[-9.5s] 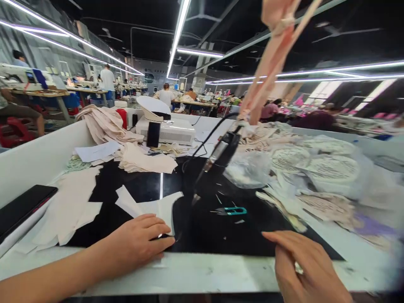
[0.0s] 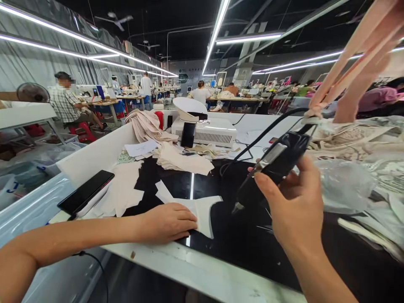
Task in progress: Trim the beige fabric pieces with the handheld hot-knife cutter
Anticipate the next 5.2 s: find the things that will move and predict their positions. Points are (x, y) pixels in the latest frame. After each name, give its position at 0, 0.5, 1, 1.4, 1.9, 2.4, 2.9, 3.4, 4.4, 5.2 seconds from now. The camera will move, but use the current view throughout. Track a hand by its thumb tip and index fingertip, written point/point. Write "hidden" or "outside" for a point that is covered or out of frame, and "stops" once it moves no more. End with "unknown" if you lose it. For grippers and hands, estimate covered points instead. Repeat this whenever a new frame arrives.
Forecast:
black handheld hot-knife cutter: (273, 168) (275, 178) (264, 199) (265, 199) (262, 199) (261, 199) (258, 198) (253, 197) (261, 198) (252, 196)
left hand: (192, 235)/(197, 229) (212, 253)/(205, 240) (211, 239)/(208, 241) (214, 240)/(210, 243) (213, 237)/(211, 237) (206, 233)/(212, 241) (203, 236)/(212, 241) (203, 237)/(211, 242) (200, 238)/(207, 242) (202, 234)/(208, 240)
right hand: (245, 170)/(281, 149) (239, 178)/(267, 175) (236, 191)/(269, 176) (236, 190)/(269, 178) (235, 191)/(268, 181) (234, 191)/(268, 182) (236, 196)/(263, 179) (232, 190)/(262, 180) (240, 189)/(272, 177) (230, 188)/(265, 179)

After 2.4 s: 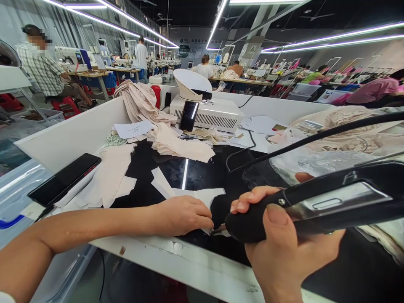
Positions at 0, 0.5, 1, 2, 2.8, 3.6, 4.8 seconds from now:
black handheld hot-knife cutter: (307, 210) (297, 205) (292, 204) (301, 206) (290, 202) (295, 205) (304, 203)
right hand: (256, 190)/(300, 179) (254, 194)/(293, 174) (251, 188)/(292, 175) (263, 187)/(305, 173) (248, 185)/(297, 175) (255, 191)/(302, 177) (253, 187)/(299, 176)

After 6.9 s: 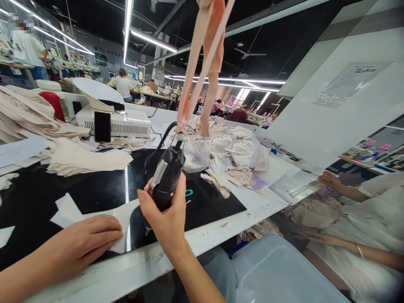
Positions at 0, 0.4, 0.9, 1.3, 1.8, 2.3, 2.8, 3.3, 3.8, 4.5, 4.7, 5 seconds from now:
black handheld hot-knife cutter: (165, 178) (183, 170) (186, 172) (185, 172) (181, 173) (175, 173) stops
curved off-white fabric piece: (101, 219) (115, 221) (115, 227) (113, 228) (102, 235) (99, 235) stops
left hand: (110, 238)/(125, 240) (117, 242)/(126, 241) (140, 215)/(143, 211) (147, 219)/(149, 207) (141, 218)/(146, 213) (134, 216)/(145, 216) (132, 215)/(145, 214) (131, 216)/(140, 220) (131, 216)/(139, 220) (136, 218)/(145, 215) (135, 217)/(145, 213) (135, 215)/(146, 213)
right hand: (135, 191)/(159, 176) (158, 172)/(175, 173) (162, 171)/(178, 170) (161, 175)/(176, 173) (158, 179)/(173, 175) (151, 181)/(168, 177) stops

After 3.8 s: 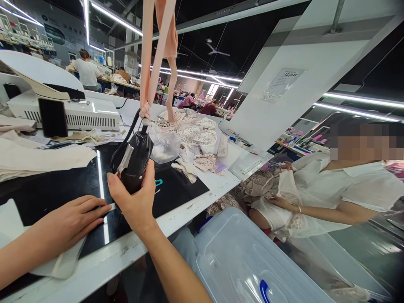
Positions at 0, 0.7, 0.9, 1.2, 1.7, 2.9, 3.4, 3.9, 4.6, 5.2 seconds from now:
black handheld hot-knife cutter: (134, 162) (134, 163) (133, 160) (134, 161) (135, 162) (136, 161) (135, 161) (135, 161) (142, 161) (145, 154)
curved off-white fabric piece: (56, 241) (56, 241) (56, 238) (55, 240) (55, 240) (54, 245) (52, 244) (53, 245) (55, 245) (72, 243)
left hand: (97, 214)/(107, 218) (101, 216)/(114, 211) (101, 215)/(114, 209) (101, 212)/(115, 208) (100, 214)/(114, 209) (94, 217)/(112, 211) (90, 217)/(111, 212) unknown
right hand: (105, 174)/(127, 169) (105, 175)/(126, 168) (103, 175)/(126, 168) (104, 173)/(127, 167) (105, 173)/(128, 168) (108, 173)/(130, 166) (108, 173)/(130, 165) (106, 173)/(129, 165) (116, 169)/(135, 166) (119, 155)/(138, 157)

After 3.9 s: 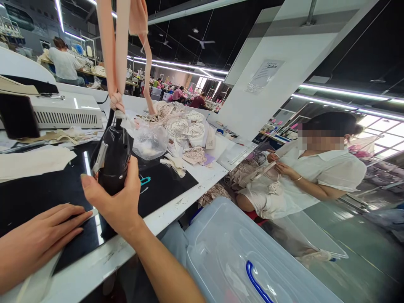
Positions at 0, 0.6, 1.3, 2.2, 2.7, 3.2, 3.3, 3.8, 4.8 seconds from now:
black handheld hot-knife cutter: (113, 160) (121, 159) (125, 151) (126, 151) (123, 153) (130, 160) (127, 157) (128, 156) (126, 152)
curved off-white fabric piece: (28, 259) (29, 260) (51, 254) (54, 253) (56, 252) (62, 250) (57, 251) stops
right hand: (77, 176)/(107, 165) (90, 171)/(114, 165) (94, 155)/(118, 155) (95, 154)/(119, 148) (93, 157)/(116, 150) (97, 165)/(124, 154) (95, 163)/(121, 156) (96, 161)/(118, 158) (93, 157)/(117, 149)

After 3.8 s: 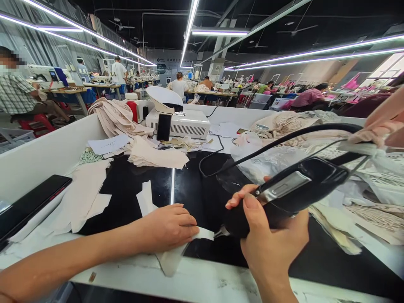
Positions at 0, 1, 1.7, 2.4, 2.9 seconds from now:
black handheld hot-knife cutter: (285, 194) (279, 186) (272, 195) (280, 196) (278, 201)
left hand: (192, 238)/(195, 234) (195, 236)/(195, 234) (196, 236)/(196, 233) (195, 237)/(196, 232) (176, 233)/(187, 237)
right hand: (240, 184)/(257, 188) (235, 179)/(253, 175) (232, 187)/(251, 180) (237, 187)/(257, 182) (234, 191)/(254, 191)

